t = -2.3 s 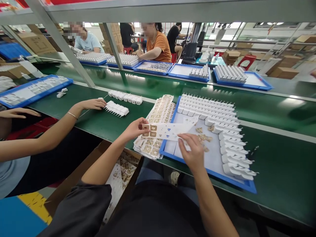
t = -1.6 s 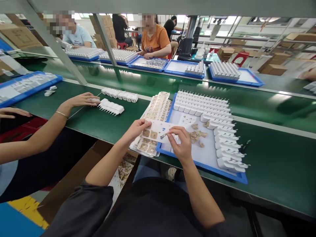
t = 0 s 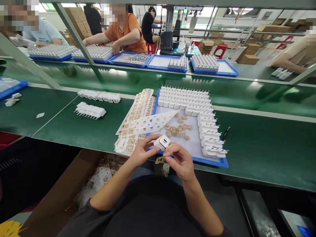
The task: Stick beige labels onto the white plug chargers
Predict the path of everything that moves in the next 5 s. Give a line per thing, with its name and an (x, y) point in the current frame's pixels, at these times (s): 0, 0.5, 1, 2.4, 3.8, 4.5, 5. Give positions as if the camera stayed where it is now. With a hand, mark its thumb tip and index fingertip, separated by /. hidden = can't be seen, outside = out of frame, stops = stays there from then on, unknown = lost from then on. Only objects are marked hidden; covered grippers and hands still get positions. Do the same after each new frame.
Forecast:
white label backing strip: (147, 124) (147, 124) (147, 124) (147, 124) (134, 126) (150, 123) (149, 127)
beige label: (160, 160) (164, 152) (160, 153) (158, 154) (112, 123) (130, 127) (130, 131)
white plug charger: (162, 142) (156, 151) (156, 151) (157, 150) (112, 124) (128, 127) (127, 132)
blue tray full of chargers: (93, 54) (93, 54) (93, 54) (93, 54) (93, 54) (122, 71) (134, 78)
left hand: (160, 150)/(162, 136) (159, 160)/(160, 144) (158, 160)/(160, 145) (160, 159)/(159, 150) (114, 126)/(118, 121) (126, 129)/(130, 123) (127, 133)/(131, 128)
right hand: (166, 157)/(166, 157) (169, 148)/(170, 149) (166, 148)/(167, 149) (160, 149)/(161, 147) (153, 114)/(153, 114) unknown

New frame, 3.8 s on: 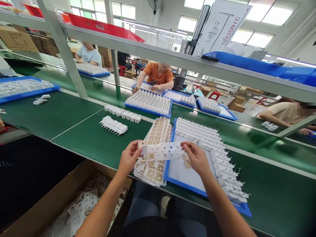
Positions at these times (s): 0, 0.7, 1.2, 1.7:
white label backing strip: (160, 151) (169, 151) (170, 155) (170, 155)
beige label: (141, 144) (148, 150) (149, 155) (150, 153)
white plug charger: (140, 145) (147, 150) (147, 155) (147, 154)
left hand: (144, 148)/(144, 143) (145, 151)/(148, 146) (148, 156)/(150, 151) (148, 155)/(151, 151)

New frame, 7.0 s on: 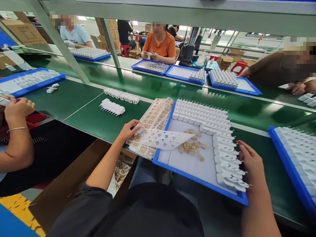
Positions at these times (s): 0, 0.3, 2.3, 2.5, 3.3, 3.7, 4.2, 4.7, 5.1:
white label backing strip: (160, 139) (164, 139) hidden hidden hidden (161, 139) (161, 139) (161, 139) (155, 136)
white plug charger: (138, 126) (135, 129) hidden hidden hidden (162, 149) (130, 116) (126, 113) (126, 113)
left hand: (141, 126)/(140, 124) (136, 131)/(137, 125) unknown
right hand: (240, 144)/(240, 142) (234, 145)/(235, 138) unknown

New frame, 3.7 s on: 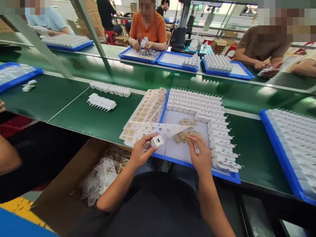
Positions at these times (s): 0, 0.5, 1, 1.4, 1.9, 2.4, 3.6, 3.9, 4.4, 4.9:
white label backing strip: (158, 130) (158, 130) (158, 130) (150, 128) (174, 125) (184, 130) (168, 128) (172, 128) stops
white plug charger: (157, 141) (121, 110) (117, 107) stops
beige label: hidden hidden hidden hidden hidden hidden (181, 151) (179, 152) (180, 151) (168, 164)
white plug charger: hidden hidden hidden hidden hidden hidden hidden (194, 112) (200, 123) (170, 144)
left hand: (156, 146)/(157, 135) (124, 110)/(122, 107) (135, 116)/(136, 111) (133, 130)/(134, 124) (149, 132)/(152, 122) (151, 134)/(152, 122) (141, 130)/(152, 123) (196, 119)/(199, 110) (201, 126)/(195, 118) (166, 145)/(162, 137)
right hand: (191, 142)/(186, 138) (182, 144)/(179, 142) (176, 131)/(176, 124) (171, 116)/(168, 118) (192, 119)/(190, 114) (152, 128)/(149, 126) (184, 147)/(182, 147) (182, 151)/(179, 151) (185, 151)/(184, 152) (175, 161)/(176, 162)

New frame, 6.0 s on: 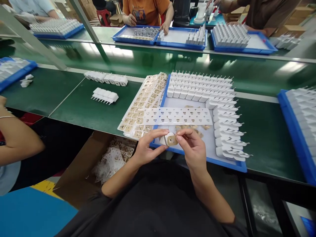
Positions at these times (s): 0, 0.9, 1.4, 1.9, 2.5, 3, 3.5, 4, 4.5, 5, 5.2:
beige label: (172, 140) (170, 140) (168, 140) (170, 142) (170, 143) (186, 129) (186, 128) hidden hidden hidden hidden
white plug charger: (166, 139) (165, 139) (165, 139) (169, 139) (169, 140) (155, 127) (118, 97) (106, 98) stops
left hand: (166, 147)/(167, 133) (167, 147)/(168, 134) (166, 147)/(168, 135) (168, 145)/(167, 141) (168, 148)/(167, 141) (154, 132)/(150, 121) (121, 98)/(119, 94) (131, 103)/(129, 100) (147, 119)/(144, 114) (147, 124)/(152, 116) (145, 119)/(151, 113)
right hand: (177, 135)/(178, 136) (174, 136)/(176, 136) (172, 135)/(174, 134) (171, 139)/(172, 135) (174, 139)/(172, 135) (191, 132)/(190, 131) (191, 129)/(188, 128) (189, 129)/(186, 128) (168, 128)/(163, 124) (149, 124)/(144, 123) (149, 125)/(143, 125)

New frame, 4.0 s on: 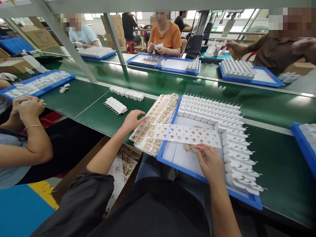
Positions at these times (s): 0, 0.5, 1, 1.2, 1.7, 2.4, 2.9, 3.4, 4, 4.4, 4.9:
beige label: hidden hidden hidden hidden hidden (165, 138) (183, 152) (185, 153) (178, 174) (185, 159) (183, 160)
white plug charger: hidden hidden hidden hidden hidden hidden (182, 113) (184, 118) (178, 151) (178, 156) (178, 157)
left hand: (145, 117)/(143, 114) (158, 134)/(156, 129) (159, 138)/(164, 131) (158, 133)/(164, 129) (160, 132)/(160, 127) (158, 127)/(158, 122) (173, 113)/(174, 105) (184, 123)/(181, 115) (179, 162)/(181, 145) (179, 166)/(182, 150) (179, 166)/(183, 151)
right hand: (198, 150)/(195, 148) (179, 146)/(174, 140) (162, 139)/(156, 138) (161, 140)/(156, 139) (161, 141)/(157, 137) (171, 142)/(169, 142) (189, 153)/(189, 155) (190, 154)/(189, 153) (184, 168)/(183, 168) (191, 156)/(191, 155) (189, 155)/(189, 155)

